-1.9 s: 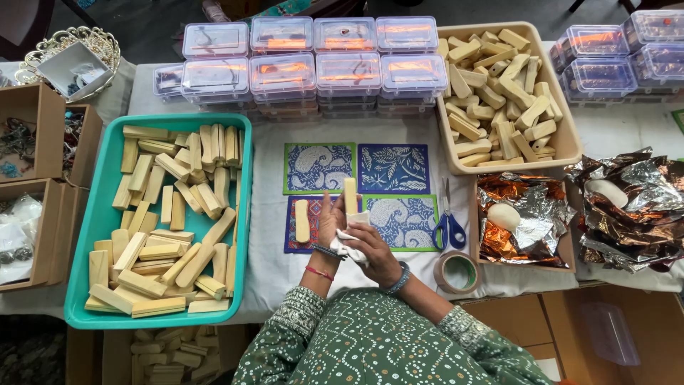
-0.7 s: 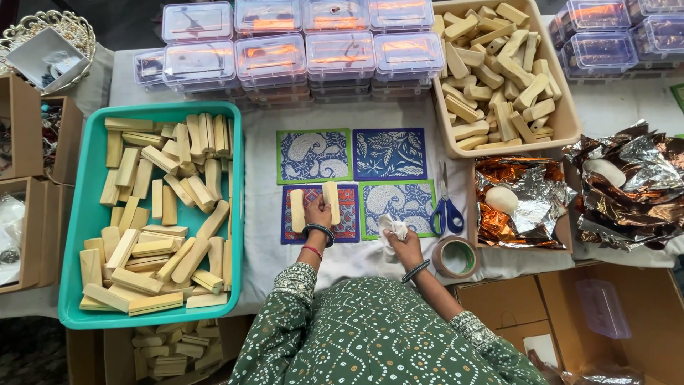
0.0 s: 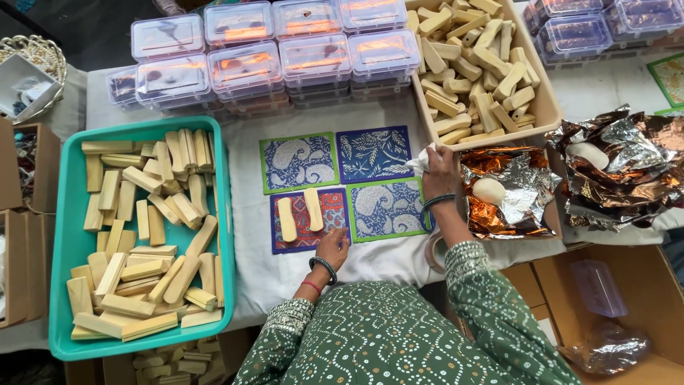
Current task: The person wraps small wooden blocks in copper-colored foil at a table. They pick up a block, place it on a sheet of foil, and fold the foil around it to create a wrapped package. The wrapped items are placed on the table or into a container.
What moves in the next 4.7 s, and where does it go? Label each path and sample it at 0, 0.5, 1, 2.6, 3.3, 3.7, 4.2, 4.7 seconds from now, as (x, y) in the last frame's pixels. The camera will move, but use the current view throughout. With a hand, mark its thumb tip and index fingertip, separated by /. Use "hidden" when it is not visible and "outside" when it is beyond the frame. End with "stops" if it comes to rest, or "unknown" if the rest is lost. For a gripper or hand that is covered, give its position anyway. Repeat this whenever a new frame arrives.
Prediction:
white wiping cloth: (421, 161) (436, 182) stops
copper and silver foil sheet: hidden hidden (629, 347) (629, 347) (642, 338) (604, 252) (359, 228) (351, 223)
left hand: (347, 239)/(347, 229) (339, 239)/(345, 236) (335, 234)/(340, 234) (314, 238)/(318, 236) (296, 251)/(298, 248) (318, 249)/(319, 246) (316, 237)/(330, 232) (306, 233)/(319, 223)
right hand: (426, 162)/(430, 149) (426, 203)/(440, 191) (525, 263)/(526, 261) (554, 350)/(578, 362) (594, 342)/(603, 351) (590, 251)/(607, 244) (367, 266)/(352, 263) (390, 227)/(390, 215)

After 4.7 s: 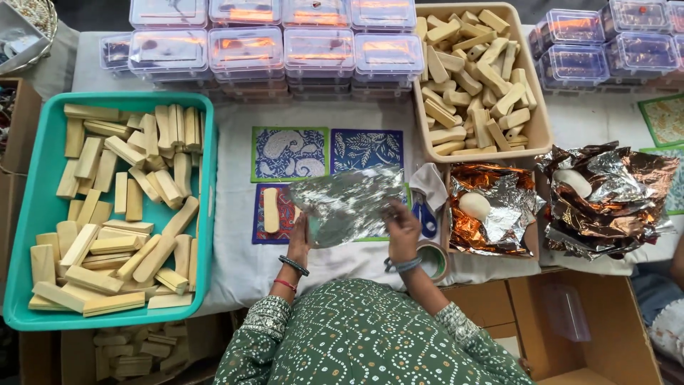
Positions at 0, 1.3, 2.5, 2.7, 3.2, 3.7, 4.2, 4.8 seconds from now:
pale wooden block: (302, 201) (302, 201) (302, 201) (302, 201) (300, 197) (343, 185) stops
copper and silver foil sheet: (348, 205) (359, 194) (347, 202) (345, 203) (346, 200) (340, 211) stops
left hand: (298, 216)/(311, 208) (355, 232)/(354, 193) (354, 241)/(350, 208) (355, 240)/(350, 207) (351, 227)/(353, 207) (357, 245)/(349, 212) stops
right hand: (382, 218)/(384, 206) (364, 230)/(363, 225) (370, 187)/(370, 172) (382, 192)/(385, 180) (290, 214)/(310, 187) (352, 194)/(347, 180) stops

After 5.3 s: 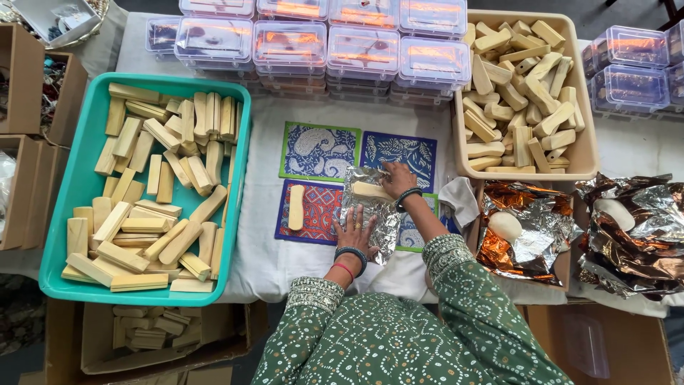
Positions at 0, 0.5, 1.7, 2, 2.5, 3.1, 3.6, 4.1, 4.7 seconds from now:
copper and silver foil sheet: (371, 214) (370, 220) (375, 193) (367, 197) (364, 197) (365, 202) stops
left hand: (379, 248)/(376, 214) (379, 248)/(376, 214) (358, 184)/(365, 167) (365, 214)/(372, 207) (365, 214)/(362, 205) (376, 226)/(378, 204) (378, 221)/(381, 205) (380, 222)/(377, 205) (363, 214)/(371, 193)
right hand: (380, 179)/(383, 163) (385, 196)/(383, 193) (377, 194)/(383, 182) (385, 193)/(384, 181) (384, 195)/(386, 187) (389, 191)/(392, 178) (392, 182)/(391, 178) (392, 193)/(389, 186) (388, 202)/(385, 198)

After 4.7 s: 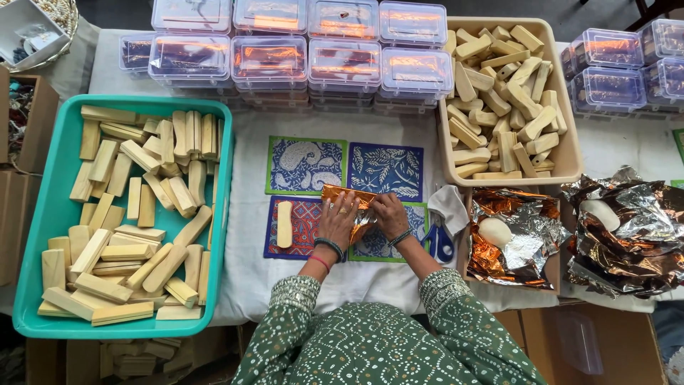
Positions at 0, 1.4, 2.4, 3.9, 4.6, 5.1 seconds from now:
left hand: (349, 222)/(356, 200) (338, 246)/(352, 225) (347, 200)/(349, 181) (363, 235)/(364, 223) (342, 204)/(348, 200) (367, 228)/(357, 208)
right hand: (373, 208)/(370, 204) (363, 202)/(367, 186) (366, 200)/(369, 185) (356, 195)/(358, 188) stops

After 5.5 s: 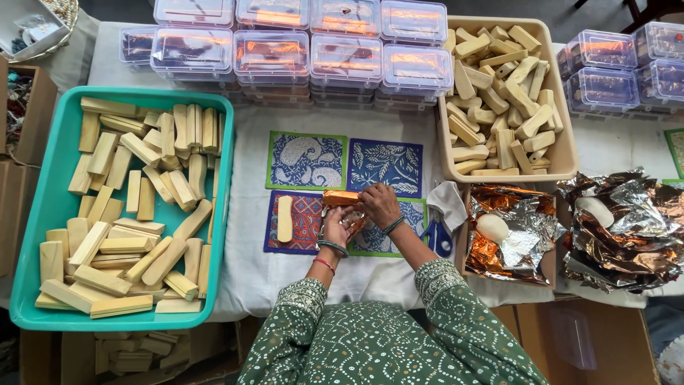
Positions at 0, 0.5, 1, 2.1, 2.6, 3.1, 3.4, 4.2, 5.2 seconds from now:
left hand: (339, 208)/(345, 206) (381, 263)/(380, 240) (367, 241)/(369, 234) (344, 199)/(348, 188) (341, 199)/(346, 192) (349, 209)/(348, 193) (361, 245)/(362, 213) (364, 257)/(366, 240) (371, 248)/(378, 240)
right hand: (359, 205)/(360, 196) (358, 205)/(362, 198) (359, 204)/(361, 191) (368, 204)/(364, 191) (377, 209)/(369, 193) (371, 210)/(365, 199) stops

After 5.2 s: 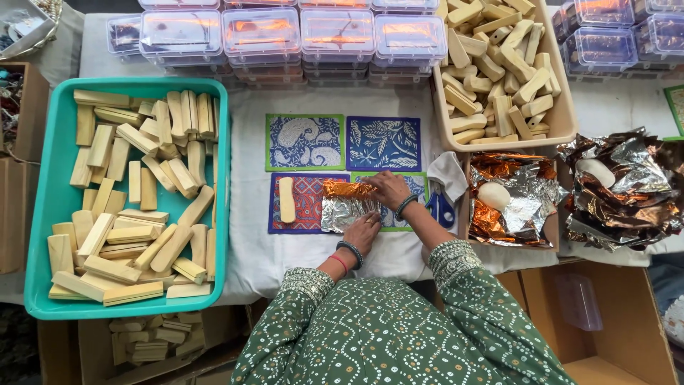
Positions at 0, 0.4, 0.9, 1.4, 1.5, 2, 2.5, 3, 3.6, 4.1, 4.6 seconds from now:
copper and silver foil sheet: (349, 205) (349, 208) (348, 201) (347, 200) (347, 200) (347, 199) (352, 200) (357, 202) (368, 204) stops
left hand: (373, 232)/(379, 225) (376, 248)/(377, 224) (386, 263)/(386, 232) (385, 264)/(386, 232) (385, 264)/(386, 231) (383, 255)/(380, 234) (335, 188)/(339, 171) (349, 188)/(352, 176) (355, 194)/(357, 194) (349, 200)/(355, 193) (347, 198)/(354, 190)
right hand: (369, 195)/(361, 181) (368, 199)/(366, 188) (368, 198)/(367, 183) (368, 197)/(367, 182) (368, 196)/(367, 181) (370, 195)/(369, 182) (374, 197)/(372, 183) (374, 195)/(373, 183) (385, 196)/(388, 182) (391, 209)/(386, 189) (383, 223)/(385, 213)

